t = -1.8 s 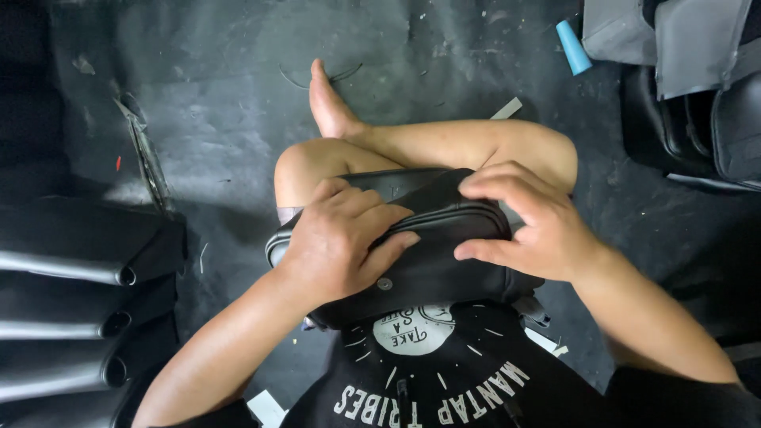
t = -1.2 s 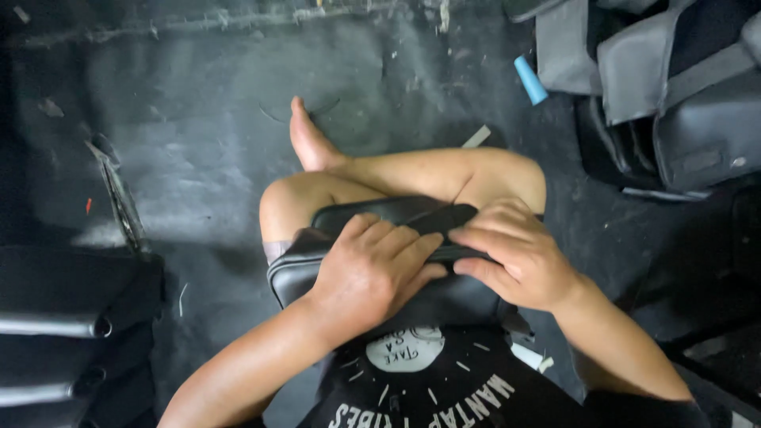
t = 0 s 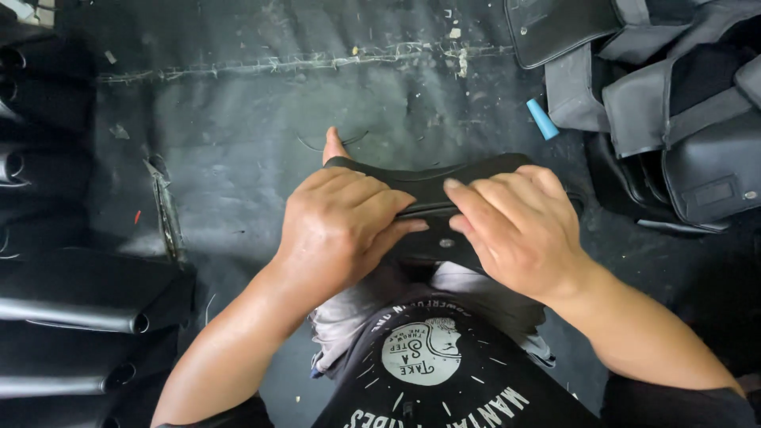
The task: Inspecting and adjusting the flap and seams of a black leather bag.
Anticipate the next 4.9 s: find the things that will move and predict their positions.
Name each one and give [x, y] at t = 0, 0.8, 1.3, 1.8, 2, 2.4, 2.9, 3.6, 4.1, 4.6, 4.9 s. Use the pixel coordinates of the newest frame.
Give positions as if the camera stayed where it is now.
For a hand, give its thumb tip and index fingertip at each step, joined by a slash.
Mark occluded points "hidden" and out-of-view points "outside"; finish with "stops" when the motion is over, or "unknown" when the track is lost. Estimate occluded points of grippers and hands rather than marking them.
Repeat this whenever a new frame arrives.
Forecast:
black leather bag with flap: [430, 220] [431, 221] [464, 189] [520, 193] [538, 208] [560, 239] [554, 223] [578, 221] [582, 241] [593, 274] [630, 267]
left hand: [416, 218]/[403, 203] [308, 322]/[276, 303] [331, 359]/[314, 341] [287, 308]/[268, 299] [371, 248]/[357, 184] [510, 240]/[550, 166] [528, 227]/[547, 180] [572, 221]/[591, 179] [585, 219]/[608, 170] [615, 246]/[653, 208] [622, 248]/[651, 199]
right hand: [453, 209]/[449, 182] [462, 189]/[469, 145] [503, 178]/[517, 159] [566, 192]/[588, 172] [606, 209]/[634, 187] [590, 241]/[617, 220] [582, 237]/[603, 219] [581, 204]/[605, 179] [638, 210]/[662, 170] [637, 243]/[662, 208] [690, 253]/[714, 235]

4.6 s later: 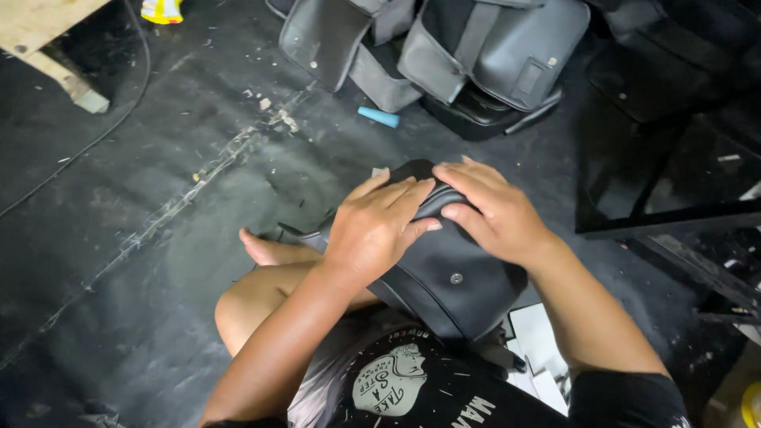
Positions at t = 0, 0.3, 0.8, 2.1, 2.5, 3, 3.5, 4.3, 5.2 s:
black leather bag with flap: [434, 256] [456, 228] [454, 238] [460, 261] [455, 270] [455, 277] [457, 267] [457, 270] [452, 274]
left hand: [436, 220]/[429, 179] [443, 216]/[426, 173] [420, 233]/[410, 201] [457, 274]/[452, 215] [464, 269]/[451, 246] [460, 279]/[456, 247] [453, 272]/[447, 206] [446, 264]/[434, 279] [452, 269]/[450, 255]
right hand: [445, 208]/[440, 171] [486, 186]/[490, 161] [521, 190]/[523, 169] [485, 260]/[489, 230] [492, 255]/[494, 241] [483, 264]/[478, 251] [478, 257]/[476, 226] [471, 270]/[469, 245] [460, 270]/[462, 255]

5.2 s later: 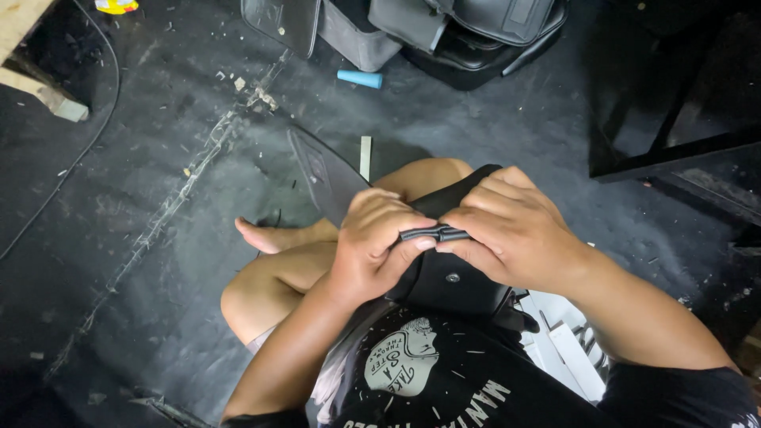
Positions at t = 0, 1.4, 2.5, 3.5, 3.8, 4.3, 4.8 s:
black leather bag with flap: [435, 244] [435, 241] [419, 229] [398, 187] [407, 192] [398, 178] [388, 174]
left hand: [436, 238]/[434, 222] [430, 243]/[423, 225] [411, 236]/[408, 222] [389, 219]/[376, 212] [421, 234]/[415, 176] [400, 230]/[380, 181] [385, 232]/[381, 204]
right hand: [440, 240]/[444, 222] [454, 240]/[458, 227] [434, 225]/[435, 196] [423, 204]/[448, 161] [415, 219]/[418, 197] [412, 214]/[408, 189] [396, 222]/[396, 200]

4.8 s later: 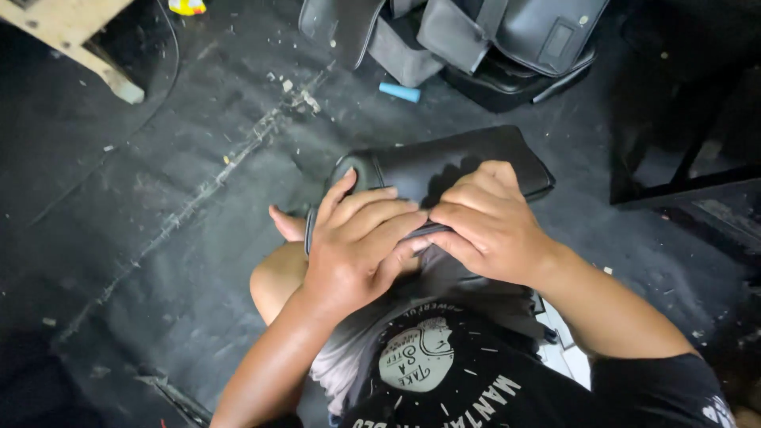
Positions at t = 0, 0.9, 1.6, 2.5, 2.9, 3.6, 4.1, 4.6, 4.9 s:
black leather bag with flap: [428, 190] [404, 202] [404, 207] [394, 209] [374, 214] [342, 223] [332, 220] [335, 233] [349, 241]
left hand: [421, 240]/[421, 214] [378, 241]/[371, 212] [386, 232]/[382, 217] [386, 221]/[386, 202] [392, 222]/[393, 201] [380, 235]/[383, 204] [354, 225]/[334, 197] [349, 262]/[332, 238] [334, 257]/[313, 236]
right hand: [429, 235]/[432, 214] [442, 233]/[451, 179] [441, 229]/[446, 204] [442, 223]/[445, 200] [431, 225]/[433, 200] [407, 230]/[413, 208] [390, 210]/[401, 171] [359, 255]/[354, 244] [352, 249]/[350, 214]

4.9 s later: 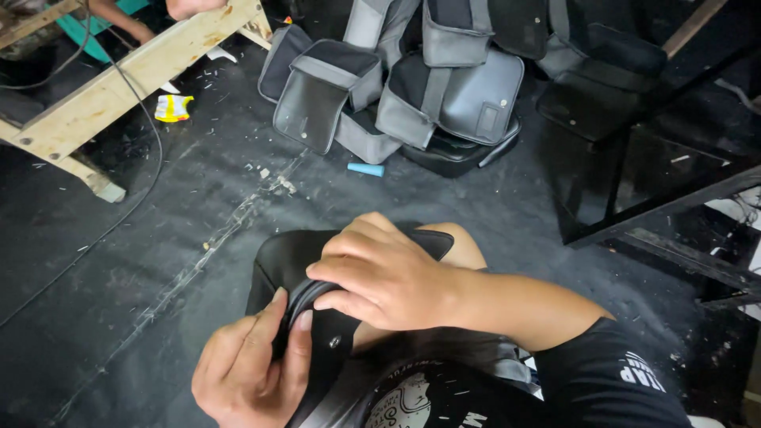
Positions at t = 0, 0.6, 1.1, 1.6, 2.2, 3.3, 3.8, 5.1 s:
black leather bag with flap: [315, 297] [318, 301] [303, 306] [282, 324] [271, 383] [297, 367] [303, 369] [393, 301]
left hand: [303, 316]/[280, 297] [311, 333]/[297, 311] [298, 288]/[293, 276] [280, 308]/[269, 291] [273, 356]/[235, 317] [280, 333]/[262, 314] [299, 336]/[281, 331] [330, 306]/[322, 319]
right hand: [318, 304]/[313, 271] [321, 327]/[308, 312] [308, 295]/[299, 271] [297, 301]/[299, 283] [298, 336]/[287, 323] [324, 295]/[331, 313] [313, 297]/[335, 322] [421, 238]/[444, 257]

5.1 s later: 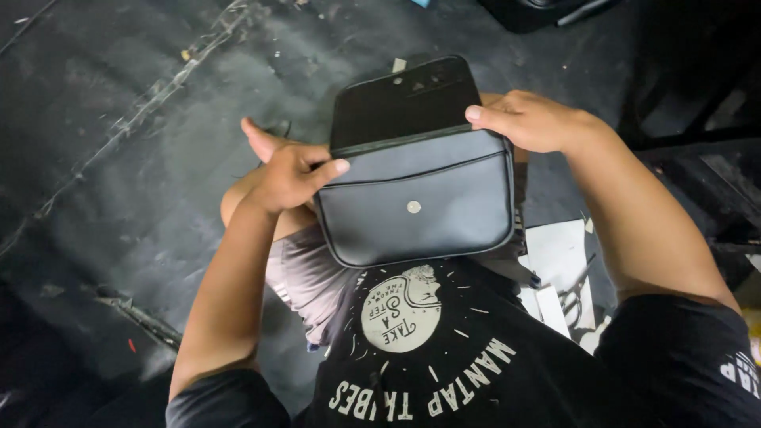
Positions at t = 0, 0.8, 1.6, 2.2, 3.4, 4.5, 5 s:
black leather bag with flap: [414, 178] [430, 146] [409, 130] [408, 133] [316, 107] [327, 142] [303, 204]
left hand: [340, 167]/[328, 179] [346, 98]/[325, 124] [422, 183]/[416, 153] [416, 172]/[412, 164] [229, 211]/[244, 193] [201, 174]/[161, 114] [238, 222]/[213, 142]
right hand: [472, 109]/[489, 140] [491, 73]/[510, 95] [445, 181]/[444, 148] [430, 168]/[426, 157] [424, 108]/[384, 136] [469, 230]/[483, 147] [450, 121]/[432, 76]

